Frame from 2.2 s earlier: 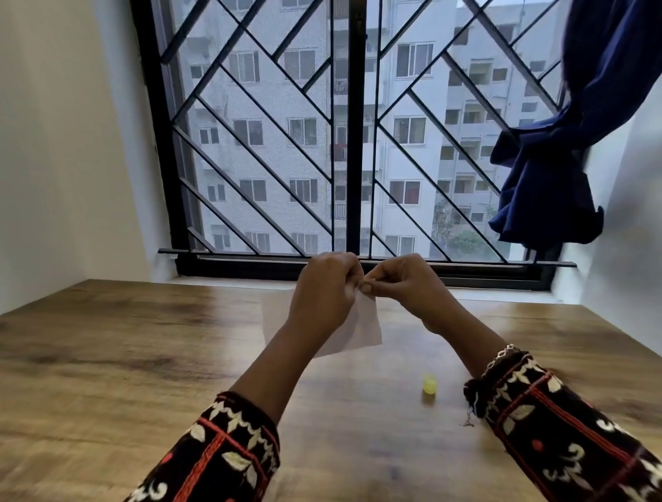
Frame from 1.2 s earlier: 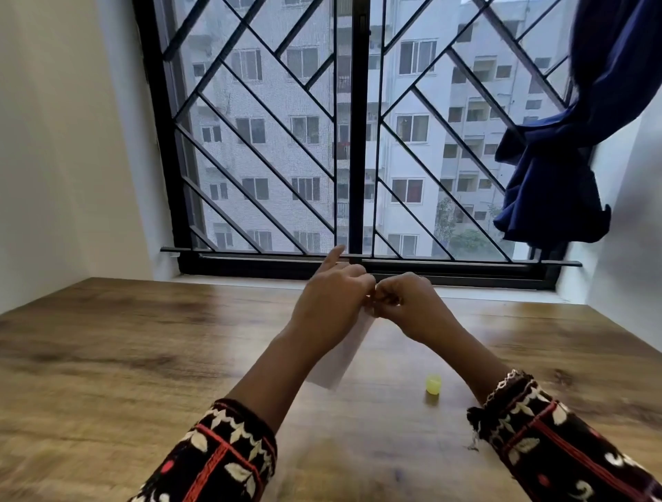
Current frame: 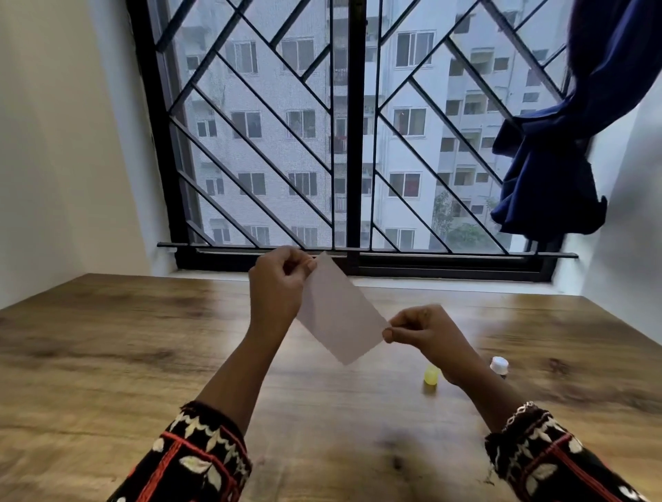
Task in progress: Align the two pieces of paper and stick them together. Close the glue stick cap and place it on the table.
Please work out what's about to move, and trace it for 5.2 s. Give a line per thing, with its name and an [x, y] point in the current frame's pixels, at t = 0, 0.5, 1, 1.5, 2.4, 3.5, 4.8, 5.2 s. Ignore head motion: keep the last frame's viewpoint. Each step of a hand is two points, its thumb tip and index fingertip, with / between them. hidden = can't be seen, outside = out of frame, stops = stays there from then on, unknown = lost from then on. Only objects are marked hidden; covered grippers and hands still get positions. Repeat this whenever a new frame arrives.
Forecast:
white glued paper sheets: [334, 308] [324, 327] [329, 324] [323, 331] [269, 335] [260, 349] stops
left hand: [307, 260]/[310, 265] [373, 310]/[372, 310] [357, 286]/[360, 291] [348, 288]/[348, 293] [250, 332]/[257, 324] [233, 361]/[228, 366] [399, 358]/[385, 331] [482, 378]/[457, 344]
right hand: [384, 336]/[386, 339] [378, 320]/[378, 323] [371, 325]/[378, 328] [378, 344]/[380, 343] [305, 338]/[299, 332] [291, 364]/[296, 359] [435, 403]/[429, 349] [498, 411]/[507, 355]

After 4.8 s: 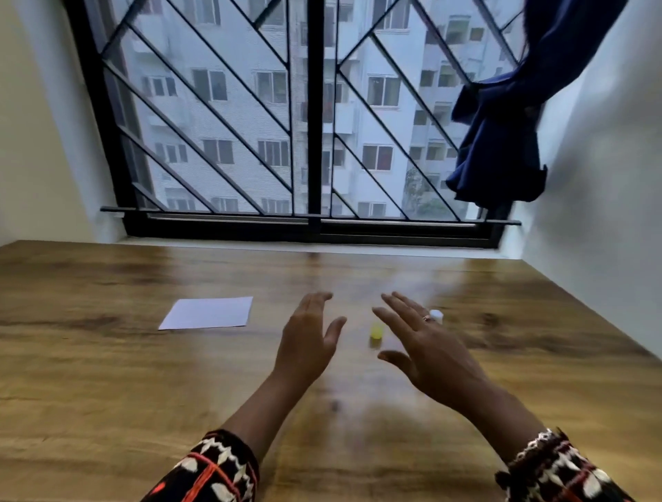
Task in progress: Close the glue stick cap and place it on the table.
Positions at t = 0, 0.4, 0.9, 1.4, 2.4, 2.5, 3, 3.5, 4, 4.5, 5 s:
blue glue stick: [433, 325] [433, 325] [426, 321] [359, 274] [325, 297] [322, 300] [324, 318] [318, 299] [304, 253] [321, 217] [312, 222]
left hand: [343, 314]/[332, 289] [418, 329]/[399, 300] [423, 319]/[420, 302] [362, 269]/[374, 264] [337, 291]/[329, 286] [333, 295]/[325, 291] [338, 314]/[327, 311] [326, 293]/[316, 287] [308, 252]/[301, 248] [323, 216]/[314, 212] [319, 222]/[306, 211]
right hand: [374, 352]/[372, 304] [432, 358]/[445, 309] [417, 333]/[411, 325] [352, 309]/[344, 286] [302, 331]/[304, 300] [308, 334]/[301, 310] [303, 358]/[303, 333] [300, 334]/[298, 305] [290, 280]/[294, 262] [309, 246]/[306, 235] [297, 256]/[305, 236]

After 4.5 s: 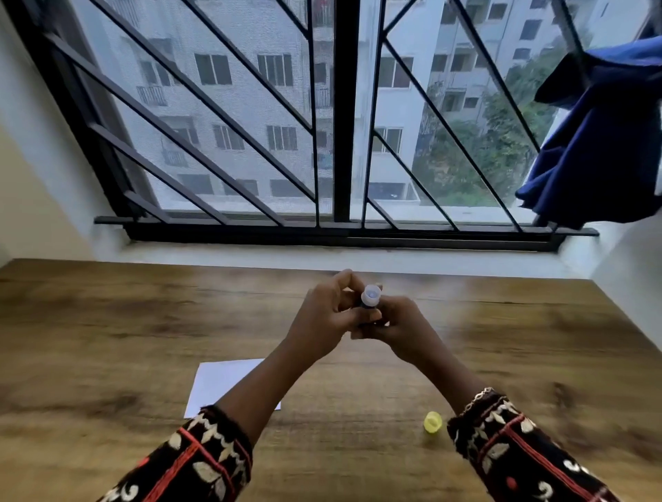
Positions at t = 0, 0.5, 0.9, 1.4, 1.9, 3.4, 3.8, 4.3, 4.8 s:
blue glue stick: [370, 305] [360, 316] [310, 351] [267, 359] [224, 350] [215, 366] [295, 367] [307, 371] [303, 378]
yellow glue stick cap: [432, 421] [432, 421] [432, 422] [365, 378] [225, 328] [224, 348] [308, 352] [316, 360] [311, 365]
left hand: [375, 312]/[363, 303] [370, 322]/[355, 316] [316, 357]/[301, 348] [274, 366]/[255, 359] [241, 357]/[222, 345] [232, 366]/[216, 367] [259, 412]/[253, 375] [258, 423]/[259, 381] [260, 422]/[258, 378]
right hand: [353, 334]/[349, 317] [340, 352]/[346, 315] [430, 425]/[414, 395] [355, 378]/[345, 360] [226, 334]/[213, 314] [204, 365]/[214, 361] [294, 361]/[299, 360] [302, 366]/[310, 366] [295, 374]/[305, 368]

